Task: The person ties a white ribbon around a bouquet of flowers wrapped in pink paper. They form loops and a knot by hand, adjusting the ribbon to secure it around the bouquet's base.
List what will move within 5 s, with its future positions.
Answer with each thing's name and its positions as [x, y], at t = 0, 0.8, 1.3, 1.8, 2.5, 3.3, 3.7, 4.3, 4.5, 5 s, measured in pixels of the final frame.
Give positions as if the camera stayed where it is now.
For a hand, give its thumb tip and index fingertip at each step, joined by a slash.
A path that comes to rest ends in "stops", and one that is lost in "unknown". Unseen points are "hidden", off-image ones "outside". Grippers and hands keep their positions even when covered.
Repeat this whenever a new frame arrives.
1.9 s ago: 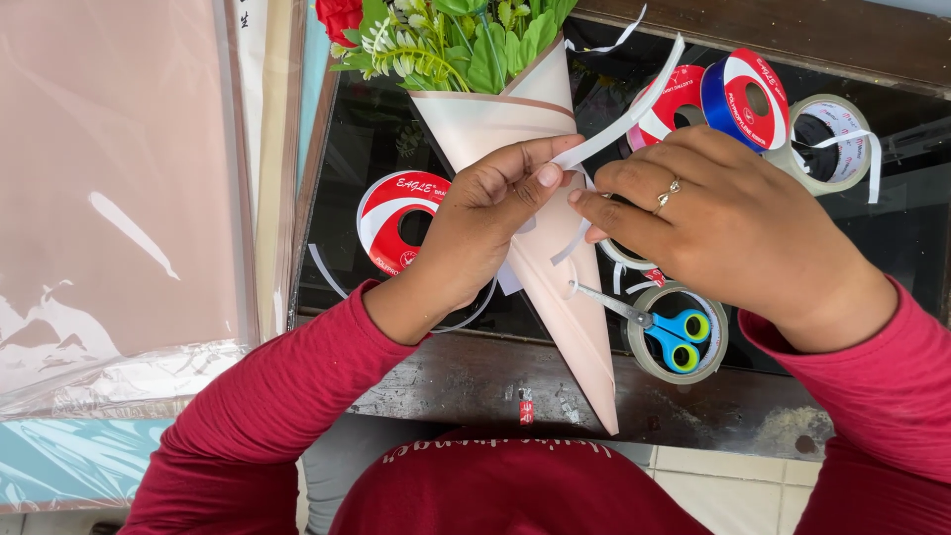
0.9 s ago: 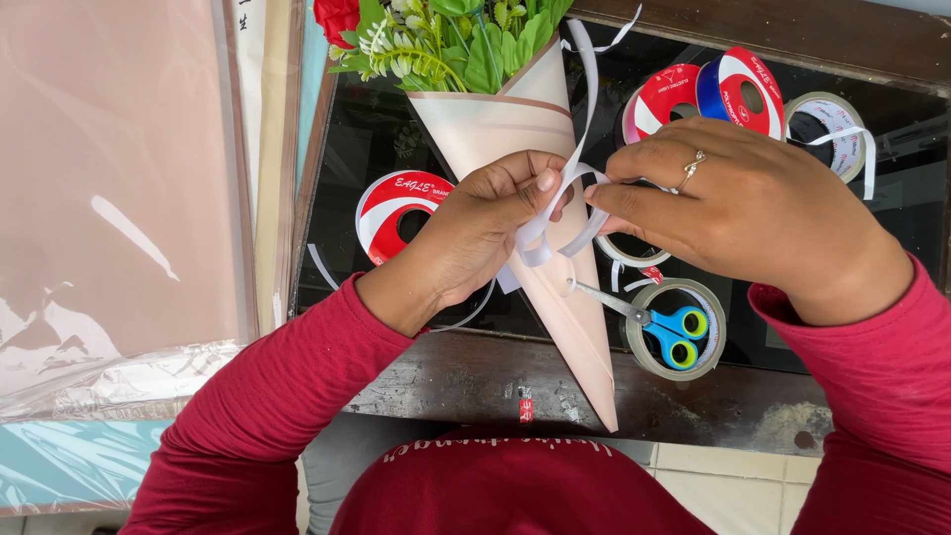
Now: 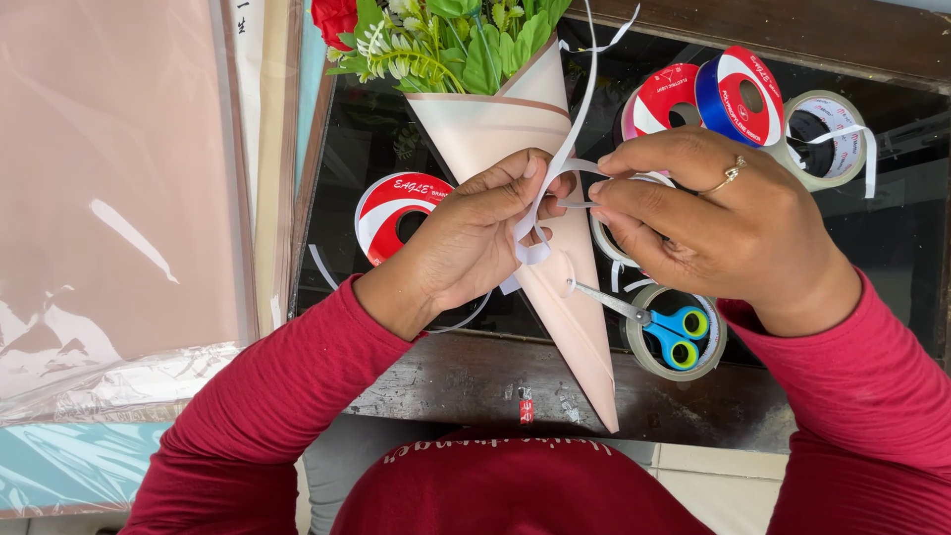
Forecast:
white ribbon strip: [553, 175] [546, 168] [550, 191] [541, 196] [547, 189] [547, 185] [541, 187] [549, 175] stops
left hand: [540, 172]/[538, 189] [531, 166]/[541, 174] [528, 186]/[552, 176] [536, 205]/[554, 198] [536, 196]/[543, 191] [532, 194]/[544, 194] [530, 201]/[541, 187] [522, 179]/[557, 168] [528, 182]/[538, 186] [530, 184]/[550, 174]
right hand: [600, 194]/[609, 193] [564, 196]/[582, 216] [557, 206]/[574, 230] [544, 223]/[563, 237] [540, 218]/[553, 218] [570, 215]/[559, 213] [566, 201]/[560, 211] [547, 192]/[547, 200] [547, 194]/[549, 196] [552, 202]/[555, 200]

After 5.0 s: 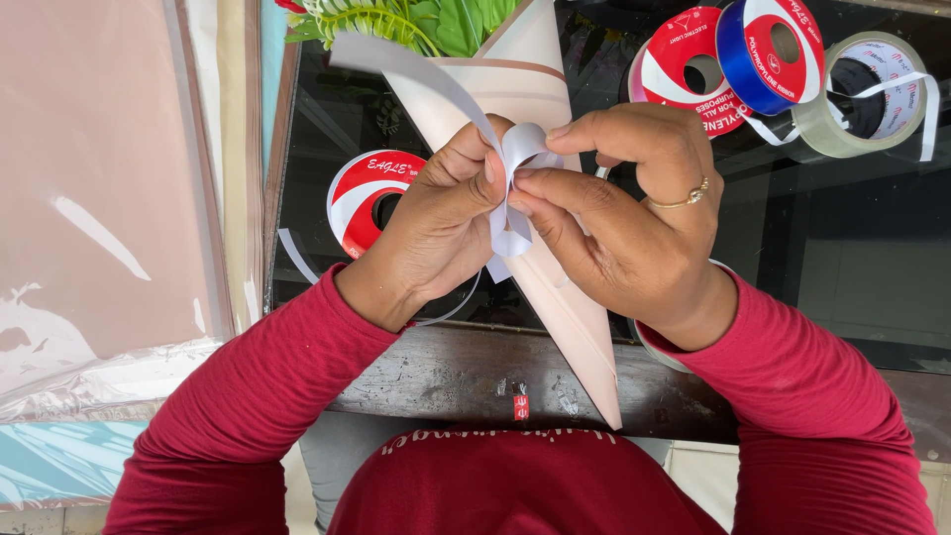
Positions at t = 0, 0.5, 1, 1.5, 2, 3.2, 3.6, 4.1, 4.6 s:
white ribbon strip: [517, 149] [470, 131] [494, 150] [494, 158] [517, 172] [516, 170] stops
left hand: [497, 163]/[524, 149] [452, 116]/[479, 117] [466, 151]/[499, 145] [467, 161]/[493, 169] [489, 183]/[504, 191] [488, 181]/[514, 188] [501, 189]/[510, 185] [501, 181]/[517, 175] [498, 189]/[512, 182]
right hand: [521, 185]/[527, 183] [521, 188]/[517, 189] [565, 188]/[567, 170] [550, 186]/[579, 158] [522, 203]/[543, 138] [545, 185]/[629, 92] [550, 193]/[633, 106] [537, 187]/[624, 93] [528, 195]/[609, 97]

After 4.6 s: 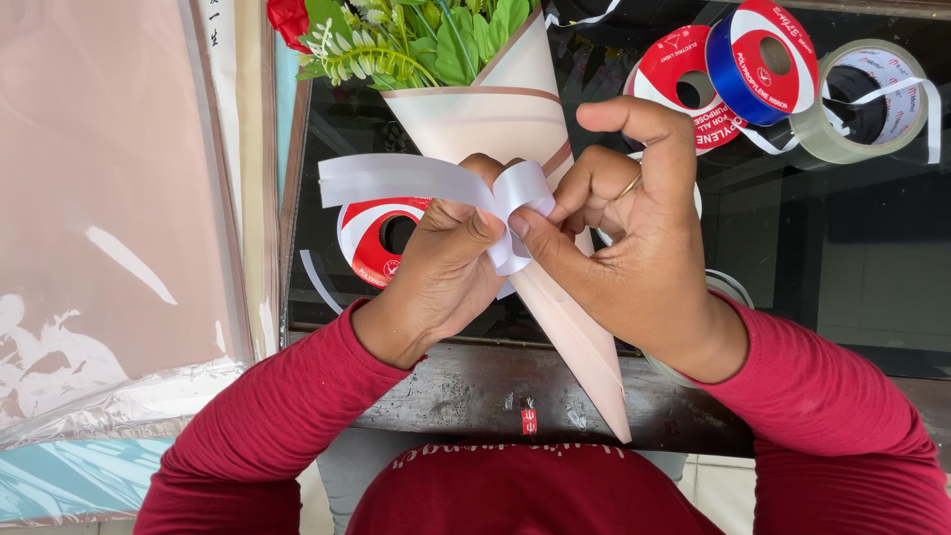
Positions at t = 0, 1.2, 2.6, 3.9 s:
white ribbon strip: [508, 190] [504, 176] [518, 229] [521, 255]
left hand: [487, 215]/[504, 206] [429, 189]/[516, 148] [500, 241]/[524, 227] [517, 258]/[528, 193]
right hand: [519, 219]/[588, 126] [534, 185]/[602, 91] [553, 220]/[604, 126] [532, 245]/[577, 136]

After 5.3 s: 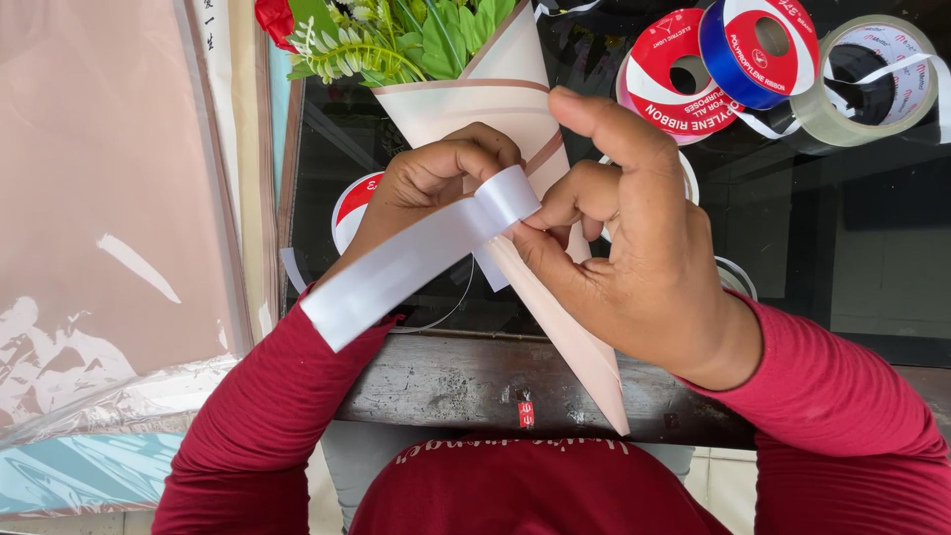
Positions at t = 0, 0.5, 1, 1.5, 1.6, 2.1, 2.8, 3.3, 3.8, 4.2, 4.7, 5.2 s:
white ribbon strip: [490, 208] [506, 151] [511, 137] [509, 139] [509, 140] [476, 89] [511, 109] [425, 115] [444, 112] [453, 107] [467, 106] [483, 103]
left hand: [502, 210]/[506, 201] [453, 166]/[473, 94] [437, 165]/[434, 171] [467, 178]/[464, 164] [465, 176]/[465, 158] [438, 169]/[471, 171] [466, 212]/[475, 198] [461, 213]/[473, 207] [464, 218]/[475, 224] [462, 231]/[481, 235] [469, 228]/[494, 233] [475, 226]/[499, 223]
right hand: [517, 223]/[573, 110] [519, 194]/[597, 66] [539, 175]/[599, 28] [519, 189]/[582, 36] [516, 190]/[585, 38] [502, 201]/[506, 184] [489, 209]/[497, 198] [482, 214]/[495, 206] [491, 197]/[496, 220] [494, 197]/[495, 218] [504, 213]/[504, 217] [499, 217]/[507, 212]

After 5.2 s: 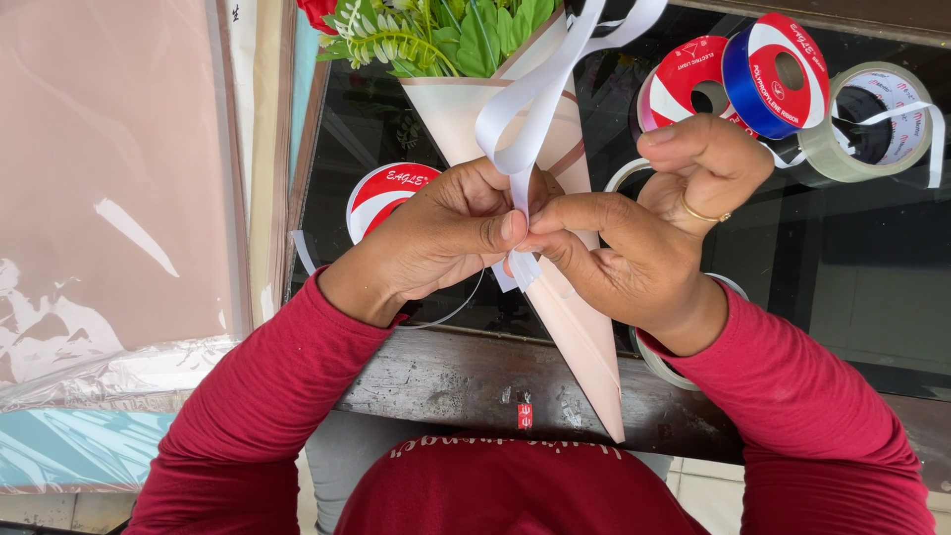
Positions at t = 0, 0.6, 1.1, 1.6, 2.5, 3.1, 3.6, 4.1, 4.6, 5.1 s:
white ribbon strip: [535, 101] [552, 106] [555, 104] [571, 105] [567, 113] [574, 116] [580, 124] [568, 113] [572, 125] [576, 135]
right hand: [534, 216]/[543, 212] [538, 191]/[536, 219] [539, 204]/[543, 209] [539, 200]/[537, 222] [531, 203]/[546, 217] [535, 213]/[543, 225] [525, 238]/[538, 216] [528, 239]/[548, 226] [529, 247]/[551, 241] [530, 221]/[549, 252]

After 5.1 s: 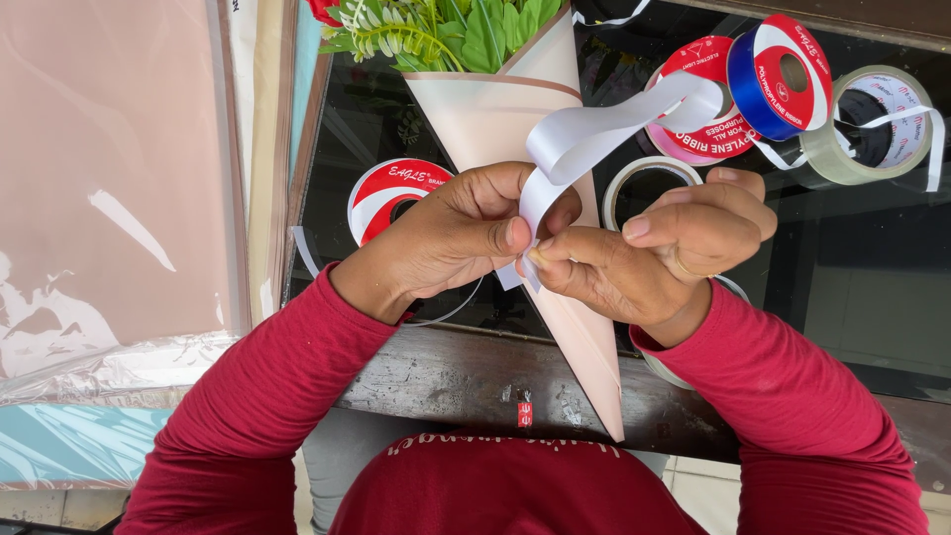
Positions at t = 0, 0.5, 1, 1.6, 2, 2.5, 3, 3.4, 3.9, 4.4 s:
white ribbon strip: [588, 134] [585, 130] [562, 114] [564, 115] [566, 118] [620, 154] [573, 114] [554, 114] [553, 119] [564, 124]
left hand: [520, 231]/[549, 235] [519, 234]/[547, 237] [522, 231]/[511, 242] [518, 230]/[528, 242] [521, 228]/[541, 234] [526, 227]/[550, 224] [514, 214]/[541, 230] [514, 219]/[541, 237] [515, 231]/[547, 230] [516, 240]/[533, 245]
right hand: [538, 221]/[556, 251] [525, 235]/[541, 239] [527, 240]/[536, 238] [517, 234]/[538, 242] [517, 223]/[546, 240] [536, 241]/[556, 232] [532, 251]/[554, 227] [533, 251]/[552, 233] [534, 226]/[554, 252] [531, 222]/[557, 248]

